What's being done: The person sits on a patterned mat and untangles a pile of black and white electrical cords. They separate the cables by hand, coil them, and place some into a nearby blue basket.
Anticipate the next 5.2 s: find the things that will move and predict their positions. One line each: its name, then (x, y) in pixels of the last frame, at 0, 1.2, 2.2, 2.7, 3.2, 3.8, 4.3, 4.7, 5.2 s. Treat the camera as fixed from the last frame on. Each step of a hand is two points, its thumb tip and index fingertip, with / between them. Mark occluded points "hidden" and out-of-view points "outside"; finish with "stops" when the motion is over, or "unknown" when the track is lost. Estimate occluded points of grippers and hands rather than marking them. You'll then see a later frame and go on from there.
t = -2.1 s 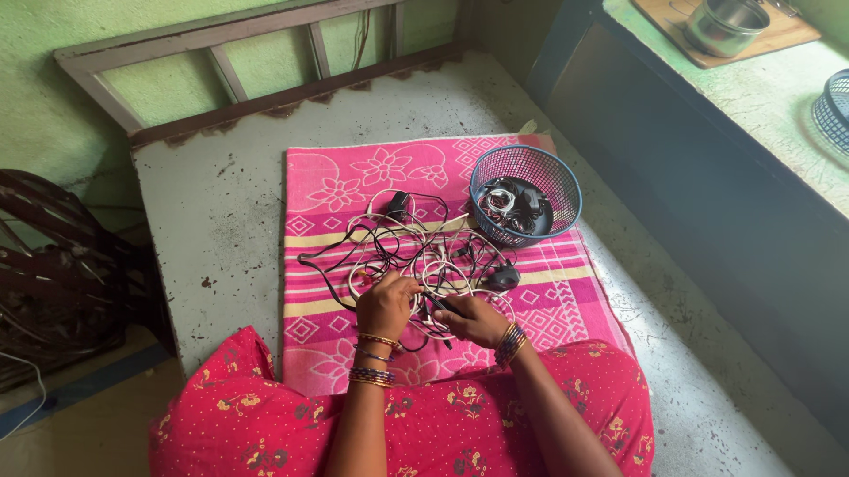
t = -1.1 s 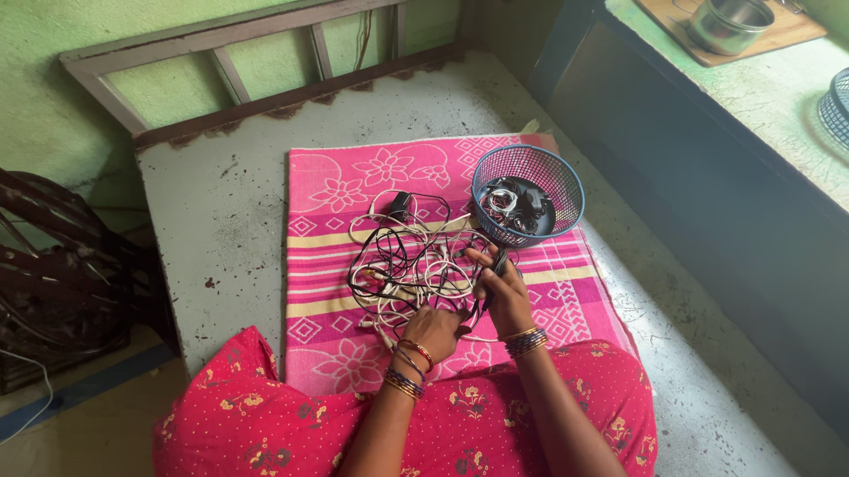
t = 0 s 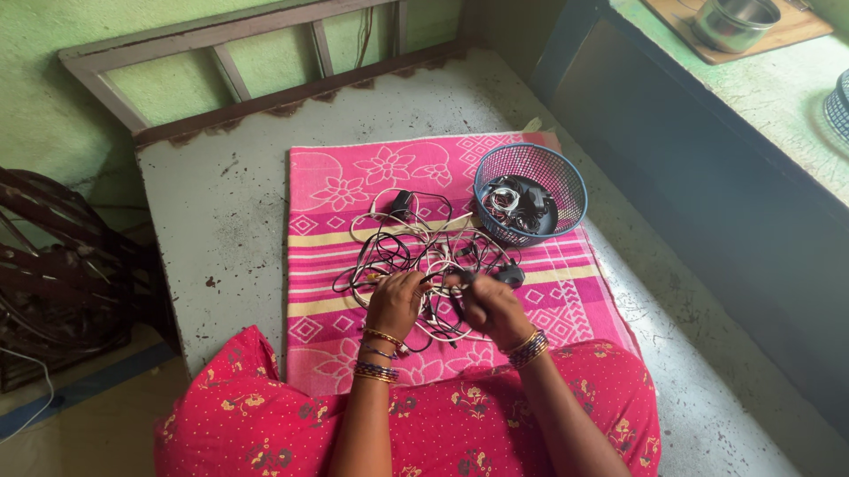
black cable with yellow plug: (458, 291) (449, 295) (500, 272) (507, 266) (497, 269) (452, 297) (452, 307) (471, 283) (455, 286)
left hand: (424, 286)/(422, 279) (446, 312)/(438, 309) (454, 306)/(454, 303) (450, 303)/(446, 299) (457, 312)/(452, 309) (411, 288)/(412, 289) (401, 279)/(408, 279) (414, 274)/(404, 257) (448, 281)/(456, 306)
right hand: (481, 279)/(451, 279) (446, 299)/(455, 301) (520, 257)/(491, 250) (532, 253)/(513, 243) (475, 274)/(502, 244) (444, 302)/(453, 312) (456, 321)/(442, 319) (477, 277)/(473, 284) (449, 300)/(453, 298)

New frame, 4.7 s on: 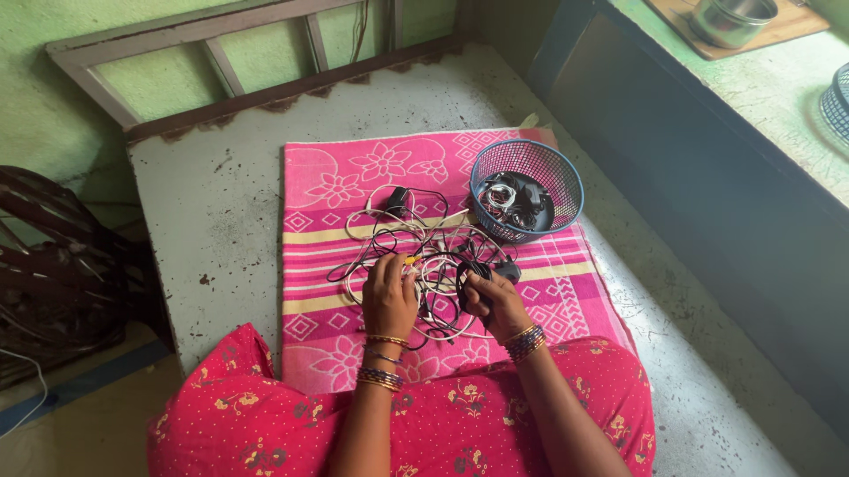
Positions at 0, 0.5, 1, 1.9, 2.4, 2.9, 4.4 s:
black cable with yellow plug: (470, 281) (453, 284) (438, 296) (419, 299) (451, 314) (432, 303) (432, 301)
left hand: (412, 272)/(402, 254) (447, 278)/(455, 303) (418, 286)/(428, 297) (403, 275)/(406, 287) (454, 299)/(457, 307) (424, 282)/(424, 295) (430, 285)/(430, 287)
right hand: (475, 275)/(471, 282) (447, 297)/(451, 296) (423, 325)/(424, 303) (449, 288)/(447, 280) (453, 294)/(449, 269) (459, 282)/(462, 275) (435, 299)/(445, 295)

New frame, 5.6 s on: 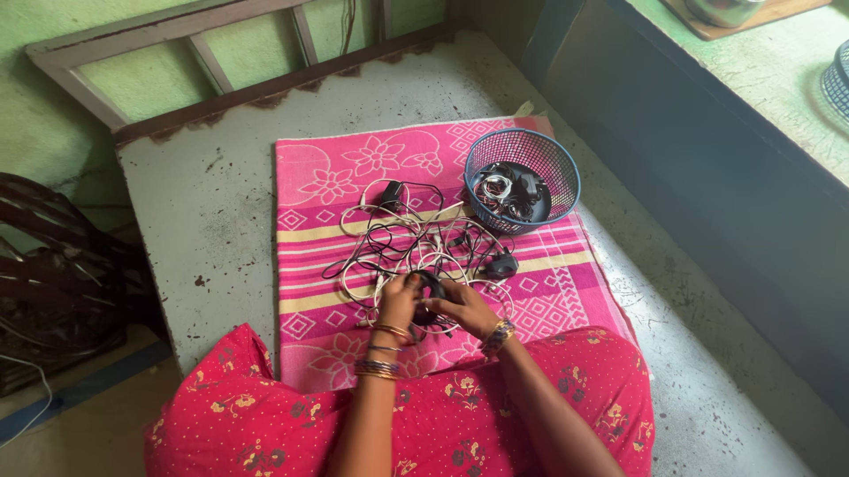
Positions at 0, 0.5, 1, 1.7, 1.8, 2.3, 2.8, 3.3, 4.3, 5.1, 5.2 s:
black cable with yellow plug: (426, 297) (422, 298) (424, 301) (425, 302) (425, 303) (427, 304) (410, 288) (423, 288) (426, 294) (431, 294) (437, 295)
left hand: (415, 273)/(425, 279) (410, 273)/(423, 280) (412, 275)/(427, 284) (416, 275)/(423, 284) (419, 279)/(424, 289) (422, 282)/(427, 289) (401, 272)/(396, 265) (412, 270)/(411, 270) (424, 280)/(414, 279) (423, 281)/(415, 273) (434, 283)/(422, 279)
right hand: (429, 304)/(426, 297) (440, 302)/(423, 295) (447, 311)/(436, 309) (448, 299)/(435, 288) (442, 311)/(434, 298) (455, 289)/(451, 286) (439, 281)/(437, 298) (439, 283)/(426, 277) (435, 296)/(440, 294) (430, 294)/(431, 274) (440, 291)/(445, 275)

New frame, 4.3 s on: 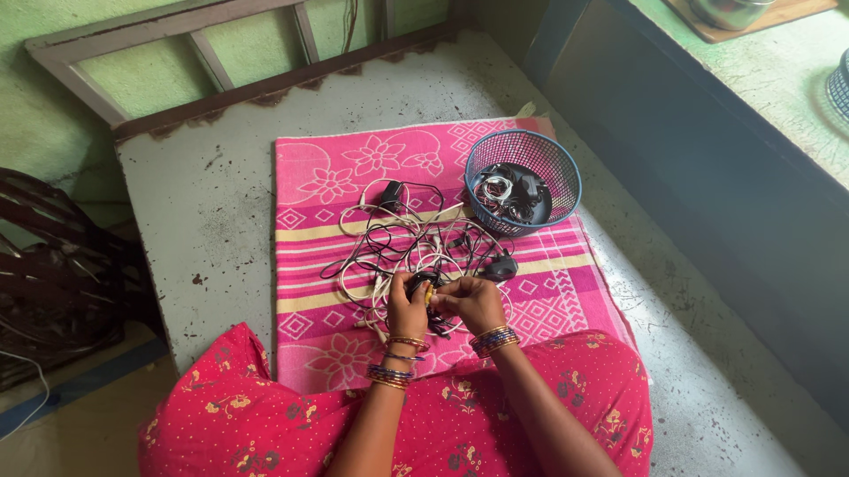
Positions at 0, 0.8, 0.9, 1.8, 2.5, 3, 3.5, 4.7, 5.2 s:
left hand: (425, 281)/(415, 280) (424, 283)/(417, 274) (435, 285)/(424, 280) (438, 295)/(430, 283) (430, 287)/(423, 274) (439, 288)/(429, 276) (428, 282)/(423, 270) (413, 273)/(413, 275) (419, 275)/(424, 274)
right hand: (436, 298)/(441, 295) (432, 296)/(432, 276) (442, 292)/(446, 276) (436, 300)/(434, 293) (435, 302)/(433, 295) (438, 291)/(440, 284) (442, 295)/(437, 290) (467, 268)/(472, 255) (468, 265)/(463, 269)

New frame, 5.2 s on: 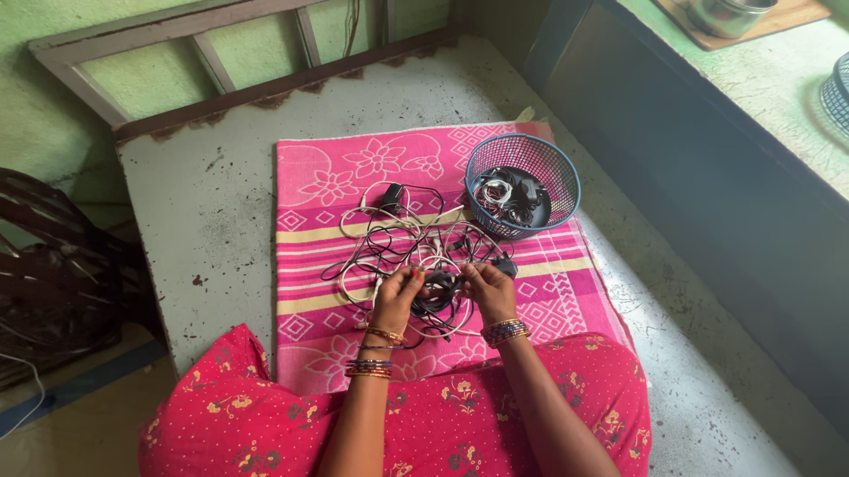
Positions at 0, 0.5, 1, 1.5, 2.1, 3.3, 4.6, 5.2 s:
left hand: (419, 276)/(424, 275) (427, 281)/(431, 275) (429, 282)/(431, 274) (434, 288)/(434, 282) (413, 277)/(414, 283) (434, 287)/(420, 285) (408, 270)/(428, 280) (431, 294)/(428, 279)
right hand: (469, 266)/(464, 271) (459, 269)/(446, 288) (439, 289)/(435, 292) (437, 287)/(457, 287) (460, 280)/(451, 280) (454, 281)/(434, 296) (453, 273)/(450, 285) (452, 276)/(455, 284)

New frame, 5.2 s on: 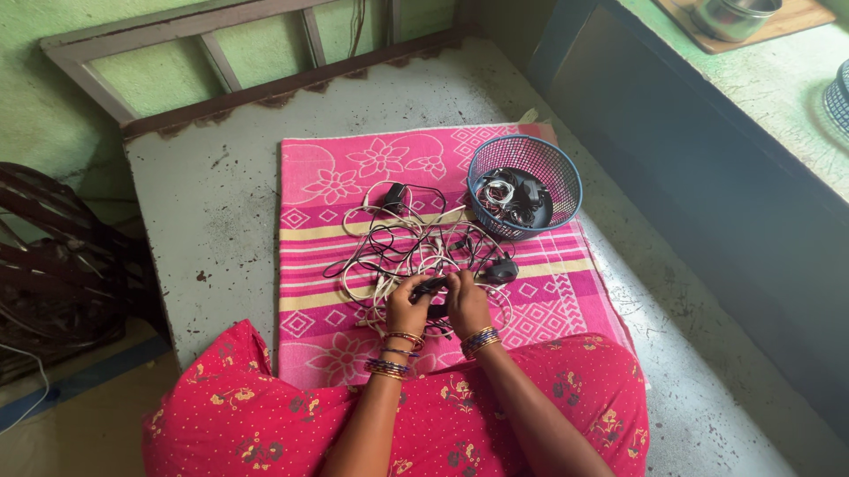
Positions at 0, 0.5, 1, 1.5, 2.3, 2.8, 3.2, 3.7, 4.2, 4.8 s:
left hand: (431, 292)/(429, 277) (437, 288)/(433, 292) (433, 287)/(431, 284) (434, 285)/(429, 277) (440, 299)/(437, 284) (437, 300)/(437, 285) (426, 287)/(422, 281) (422, 285)/(420, 278) (418, 281)/(417, 276) (414, 278)/(414, 274)
right hand: (452, 274)/(455, 283) (461, 268)/(465, 273) (453, 273)/(454, 280) (447, 279)/(454, 284) (448, 280)/(436, 283) (454, 279)/(450, 280) (452, 282)/(445, 277) (442, 294)/(444, 277) (456, 271)/(451, 281) (439, 297)/(441, 298)

